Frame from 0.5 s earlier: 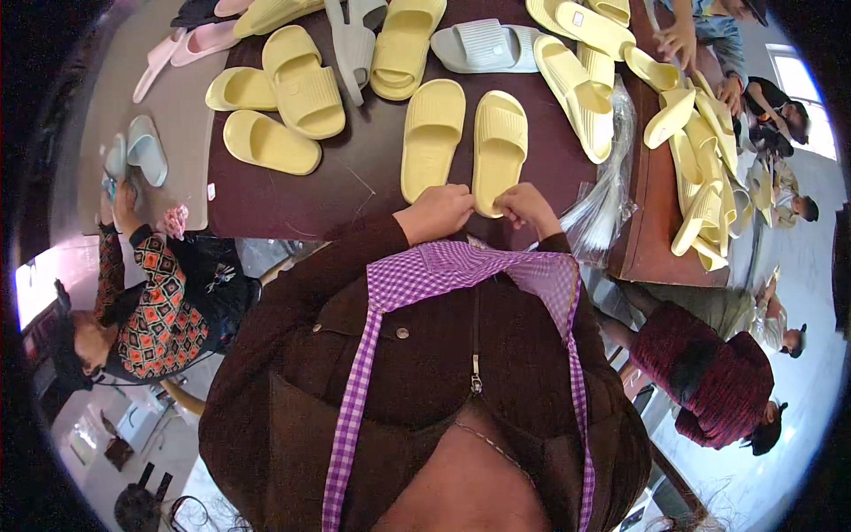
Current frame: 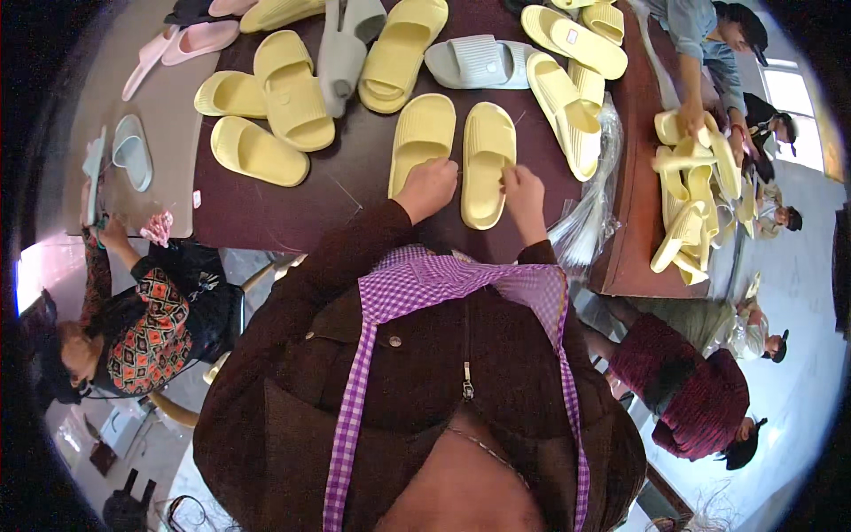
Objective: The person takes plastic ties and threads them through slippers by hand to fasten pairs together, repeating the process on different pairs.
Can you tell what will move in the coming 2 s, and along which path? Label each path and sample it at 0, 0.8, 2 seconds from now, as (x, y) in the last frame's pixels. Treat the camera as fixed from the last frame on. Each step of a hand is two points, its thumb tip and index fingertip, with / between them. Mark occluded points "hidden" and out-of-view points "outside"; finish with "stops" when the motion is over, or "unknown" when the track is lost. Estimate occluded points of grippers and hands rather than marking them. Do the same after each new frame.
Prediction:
yellow slide slipper: (422, 149) (423, 153) (428, 188)
yellow ribbed slide slipper: (488, 164) (482, 165) (475, 196)
left hand: (454, 176)/(448, 177) (446, 174)/(446, 168) (461, 141)/(464, 139)
right hand: (504, 168)/(504, 168) (463, 101)/(464, 99) (479, 124)/(481, 118)

